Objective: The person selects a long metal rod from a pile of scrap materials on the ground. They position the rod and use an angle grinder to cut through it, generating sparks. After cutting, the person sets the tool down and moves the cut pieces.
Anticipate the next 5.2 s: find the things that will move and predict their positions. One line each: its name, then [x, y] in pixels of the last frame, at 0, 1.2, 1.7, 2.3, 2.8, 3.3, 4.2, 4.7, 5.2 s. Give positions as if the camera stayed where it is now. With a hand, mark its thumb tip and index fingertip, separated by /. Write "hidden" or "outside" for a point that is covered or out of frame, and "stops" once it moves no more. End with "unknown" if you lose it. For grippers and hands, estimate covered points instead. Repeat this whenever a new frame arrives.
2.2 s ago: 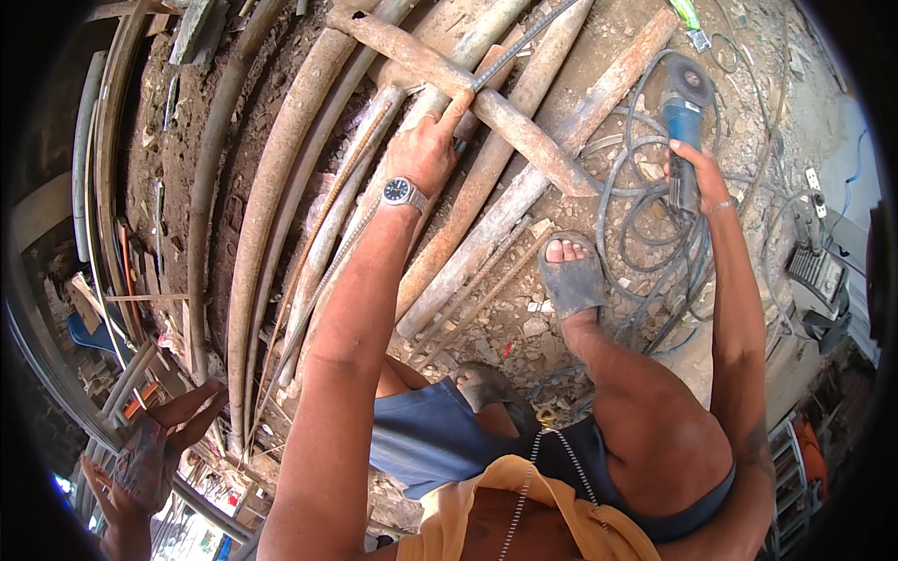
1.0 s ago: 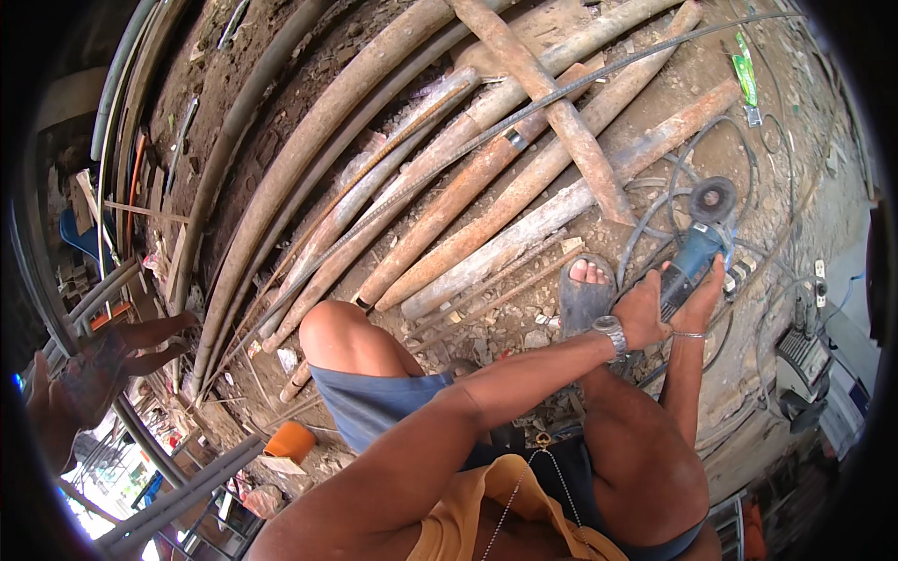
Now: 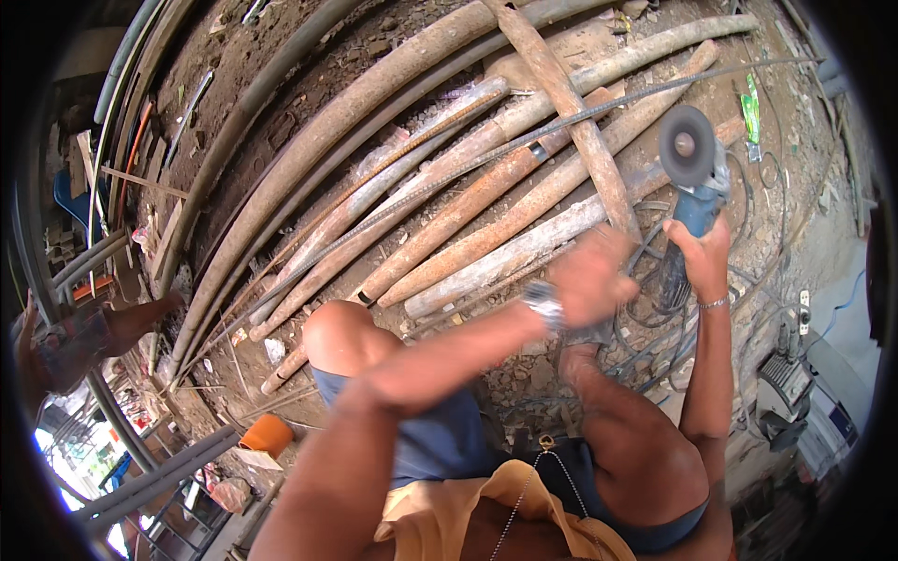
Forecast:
blue angle grinder: [696, 206] [664, 151] [664, 153] [666, 151] [667, 152] [691, 164] [688, 177] [690, 148] [686, 137]
long gray ribbed metal rod: [494, 153] [500, 163] [500, 164] [501, 164] [501, 161] [501, 161] [510, 142] [505, 142] [502, 151]
left hand: [626, 285]/[624, 238] [441, 198]/[426, 197] unknown
right hand: [671, 221]/[690, 200] [653, 182]/[673, 147] [654, 182]/[675, 149] [654, 183]/[676, 148] [654, 185]/[674, 147] [669, 194]/[685, 161] [671, 200]/[697, 166] [677, 175]/[695, 139] [673, 166]/[691, 133]

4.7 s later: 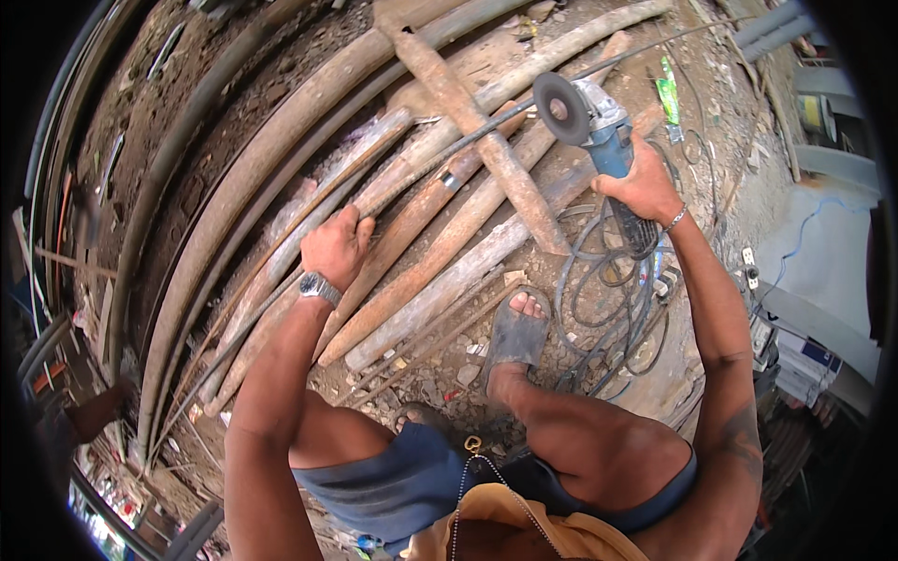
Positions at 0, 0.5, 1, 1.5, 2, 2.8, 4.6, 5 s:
blue angle grinder: [609, 149] [603, 138] [598, 138] [599, 137] [601, 137] stops
long gray ribbed metal rod: [414, 173] [407, 184] stops

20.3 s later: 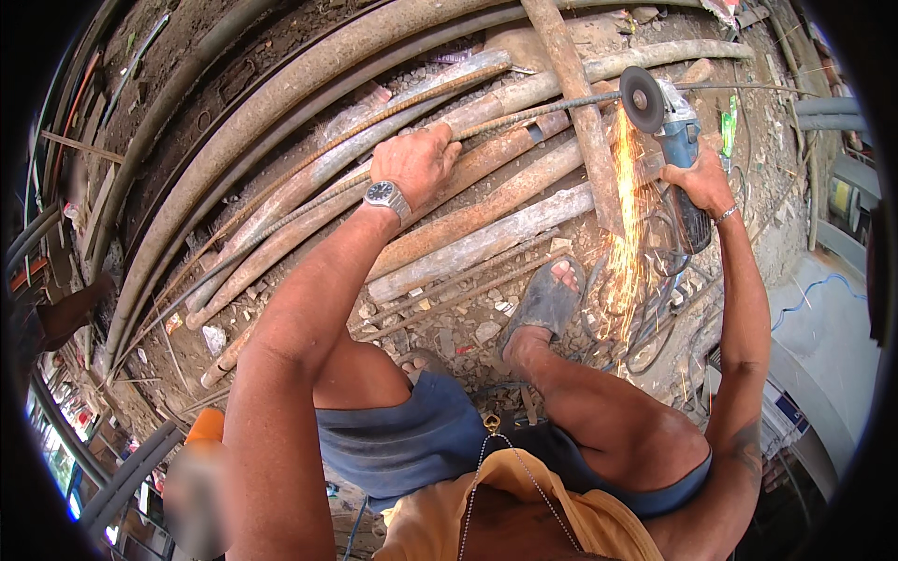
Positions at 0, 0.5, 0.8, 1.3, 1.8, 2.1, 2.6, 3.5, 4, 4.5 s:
blue angle grinder: [679, 142] [679, 144] [679, 145] [709, 165] [659, 262] [661, 277] [682, 241] [697, 230] stops
long gray ribbed metal rod: [487, 125] [488, 123] [487, 122] [489, 122] [494, 111] [495, 107] [493, 106] [501, 108] [499, 119] [487, 139]
left hand: [457, 147]/[435, 149] [457, 144]/[434, 148] [456, 141]/[435, 147] [455, 143]/[433, 148] [441, 142]/[417, 145] [436, 138]/[414, 140] [431, 140]/[409, 143] [446, 133]/[426, 134] [430, 150]/[407, 153] [441, 155]/[412, 157]
right hand: [667, 171]/[679, 142] [668, 174]/[678, 144] [667, 174]/[678, 143] [694, 174]/[694, 173] [684, 266]/[658, 261] [667, 282]/[654, 275] [671, 253]/[664, 250] [730, 242]/[724, 259] [743, 79]/[713, 64] [746, 88]/[740, 81]

